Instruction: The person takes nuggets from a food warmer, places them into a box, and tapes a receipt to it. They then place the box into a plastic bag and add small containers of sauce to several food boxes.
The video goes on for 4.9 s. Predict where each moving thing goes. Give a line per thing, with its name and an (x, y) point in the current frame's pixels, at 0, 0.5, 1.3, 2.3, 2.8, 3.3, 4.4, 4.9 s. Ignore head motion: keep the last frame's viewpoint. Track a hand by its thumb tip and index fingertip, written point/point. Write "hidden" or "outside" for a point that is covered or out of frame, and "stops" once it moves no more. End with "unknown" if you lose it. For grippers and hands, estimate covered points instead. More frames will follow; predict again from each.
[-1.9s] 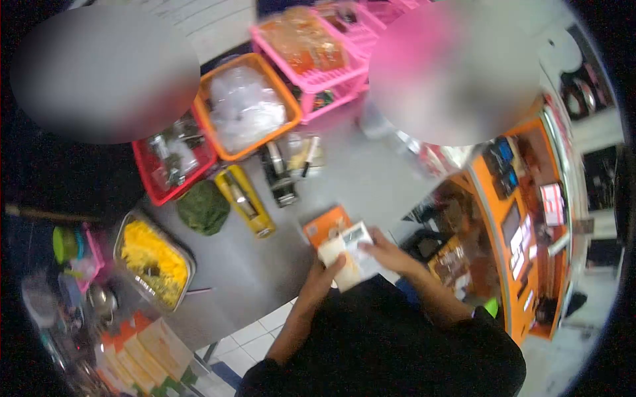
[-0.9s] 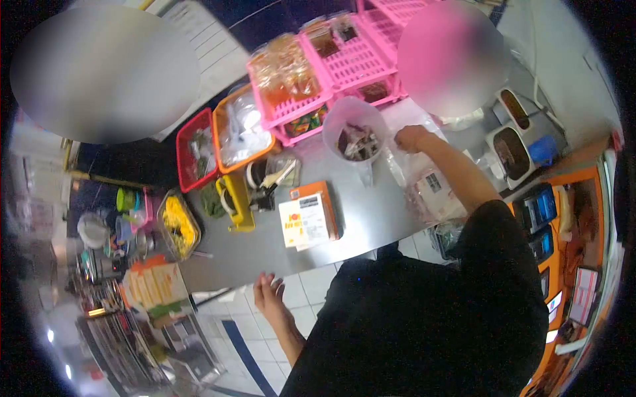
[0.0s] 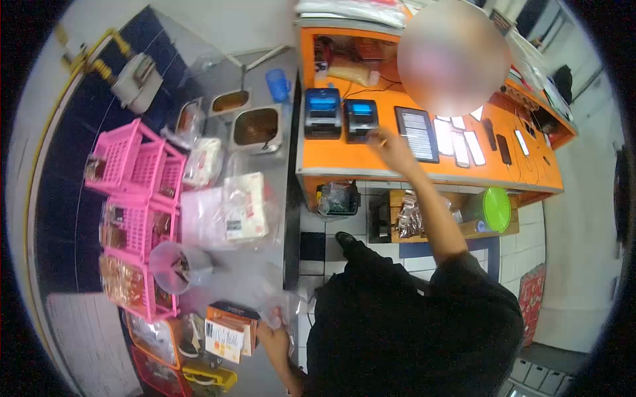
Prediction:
clear plastic bag: (278, 308) (319, 230) (331, 205) (330, 216) (350, 265) (335, 354) outside (331, 386)
left hand: (276, 307)/(276, 311) (312, 230)/(310, 233) (333, 184)/(335, 191) (274, 248)/(270, 248) (333, 270)/(338, 272) (336, 392)/(342, 395) outside outside
right hand: (371, 143)/(373, 134) (405, 86)/(414, 71) (340, 209)/(320, 204) (368, 184)/(362, 187) (329, 266)/(330, 272) (318, 320)/(305, 318) outside (305, 380)/(304, 375)

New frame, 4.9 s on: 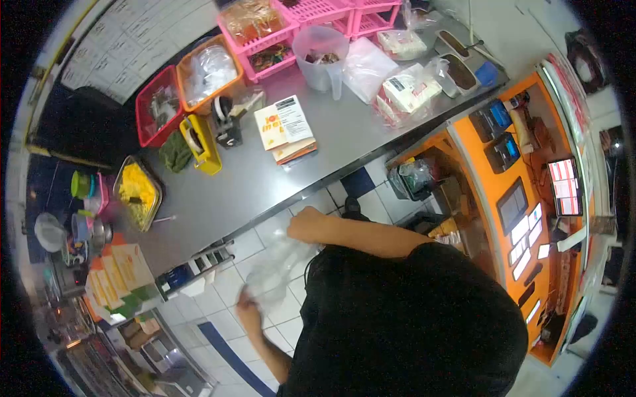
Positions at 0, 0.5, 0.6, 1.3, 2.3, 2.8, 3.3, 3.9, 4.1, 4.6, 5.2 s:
clear plastic bag: (276, 270) (273, 259) (217, 277) hidden (318, 255) (284, 259) (247, 276) (228, 269) (237, 269) (244, 271) (220, 278)
clear plastic glove: hidden hidden hidden hidden hidden (203, 74) (198, 78) (186, 95) (191, 99) (209, 97) hidden
left hand: (248, 300)/(244, 292) (240, 297)/(230, 293) (214, 299)/(203, 300) (291, 293)/(299, 298) (311, 281)/(309, 285) (282, 287)/(285, 286) (229, 294)/(235, 294) (210, 279)/(215, 278) (216, 280)/(220, 278) (222, 285)/(226, 284) (202, 273)/(225, 278)
right hand: (278, 236)/(282, 233) (282, 217)/(279, 216) (257, 203)/(252, 202) (320, 183)/(310, 178) (371, 26)/(373, 28) (204, 94)/(207, 89) (195, 52)/(202, 55) (189, 100)/(196, 76) (181, 107)/(187, 87) (195, 82)/(198, 78) (229, 285)/(225, 286)

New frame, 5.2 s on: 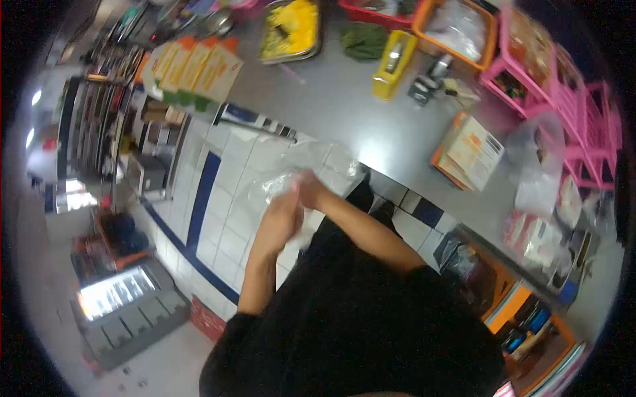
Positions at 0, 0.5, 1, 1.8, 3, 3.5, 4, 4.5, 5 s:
cream food box with receipt label: (476, 153) (476, 153) (388, 118) (387, 142) stops
cream food box with orange lettering: (452, 159) (452, 159) (452, 159) (423, 117) (377, 121) (377, 121) (377, 121) (386, 121) (480, 221)
orange and blue food box: (445, 151) (445, 151) (445, 151) (445, 151) (438, 153) (372, 242) (420, 242) (471, 191) (514, 209)
clear plastic bag: (293, 184) (313, 195) (319, 185) (312, 183) (336, 191) (365, 187) (407, 248) (471, 197) (513, 219)
left hand: (296, 183)/(305, 202) (262, 174)/(282, 169) (277, 162)/(294, 161) (276, 160)/(291, 160) (327, 174)/(330, 178) (363, 208)/(374, 200) (357, 261)/(381, 244) (394, 130)/(389, 81) (500, 262)/(523, 188)
right hand: (287, 187)/(281, 183) (357, 205)/(362, 194) (373, 128)/(402, 99) (405, 120)/(434, 100) (441, 177)/(435, 127) (371, 225)/(384, 206) (448, 252)/(433, 232) (473, 215)/(485, 204) (532, 227)/(548, 214)

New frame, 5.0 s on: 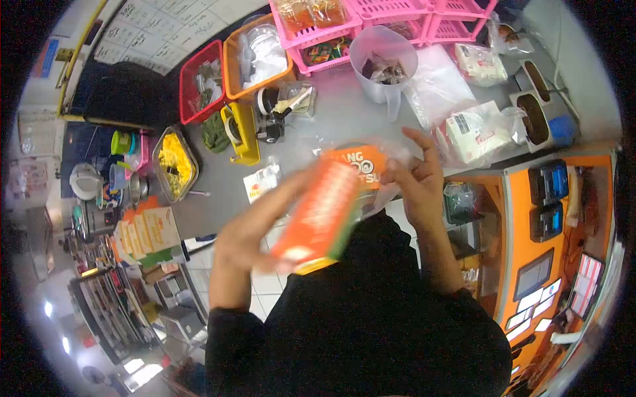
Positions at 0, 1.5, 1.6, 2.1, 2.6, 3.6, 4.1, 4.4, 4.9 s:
cream food box with receipt label: (262, 184) (308, 166) (316, 160) (325, 166) (322, 177) (300, 183) (279, 181) (302, 169) (317, 174)
cream food box with orange lettering: (318, 215) (371, 162) stops
orange and blue food box: (358, 167) (326, 178) (326, 178) hidden hidden hidden hidden hidden hidden
clear plastic bag: (360, 177) (337, 175) (333, 175) (316, 178) (319, 194) (299, 194) (279, 173) (319, 176) (334, 170)
left hand: (298, 257)/(309, 163) (333, 171)/(294, 148) (339, 161)/(305, 148) (322, 183)/(303, 171) (282, 196)/(281, 189) (281, 197)/(293, 188) (277, 190)/(269, 154) (346, 171)/(342, 147) (358, 158)/(354, 153)
right hand: (390, 162)/(405, 126) (371, 173)/(372, 125) (355, 180)/(356, 130) (348, 187)/(338, 172) (347, 203)/(339, 181) (313, 194)/(301, 145) (290, 188)/(294, 138) (285, 213)/(279, 175) (330, 201)/(366, 157)

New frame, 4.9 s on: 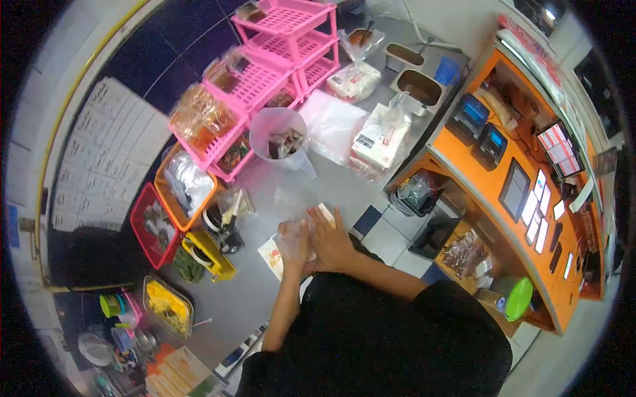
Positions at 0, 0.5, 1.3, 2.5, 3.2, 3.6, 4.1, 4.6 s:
cream food box with receipt label: (282, 254) (285, 246) (286, 268) (299, 251) (300, 258) stops
orange and blue food box: hidden hidden (285, 327) (330, 261) (327, 256) hidden hidden hidden
clear plastic bag: (292, 243) (289, 238) (284, 289) (293, 244) (299, 254) (299, 258) (303, 251) (302, 253)
left hand: (304, 224)/(299, 221) (293, 228)/(293, 220) (285, 286)/(275, 275) (222, 220)/(221, 213) (290, 240)/(293, 235) (290, 249)/(288, 234) (299, 238)/(301, 237) (296, 235)/(298, 234)
right hand: (305, 267)/(309, 218) (299, 244)/(291, 217) (232, 215)/(220, 221) (298, 234)/(288, 223) (310, 238)/(305, 232) (305, 233)/(301, 229) (302, 225)/(309, 229) (301, 222)/(299, 228)

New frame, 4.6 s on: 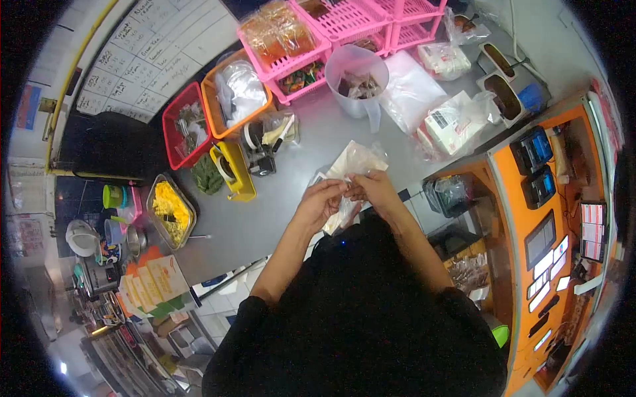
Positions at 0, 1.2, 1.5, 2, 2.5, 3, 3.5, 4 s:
cream food box with receipt label: (336, 210) (329, 209) (329, 208) (320, 201) (328, 206) (324, 196) (307, 190) (413, 244)
cream food box with orange lettering: (358, 163) (358, 163) (358, 163) (358, 163) (358, 163) (358, 163) (343, 167) (454, 216)
clear plastic bag: (340, 203) (335, 204) (336, 207) (332, 200) (334, 194) (329, 186) (316, 188) (422, 244)
left hand: (342, 183)/(344, 182) (338, 180)/(340, 180) (339, 183)/(342, 182) (343, 182)/(340, 180) (324, 172)/(324, 165) (321, 159)/(320, 154) (324, 174)/(328, 176) (425, 240)/(423, 240)
right hand: (352, 171)/(346, 177) (348, 173)/(346, 177) (348, 174)/(345, 177) (348, 174)/(346, 178) (349, 175)/(341, 165) (334, 157)/(332, 159) (338, 154)/(341, 162) (462, 230)/(449, 227)

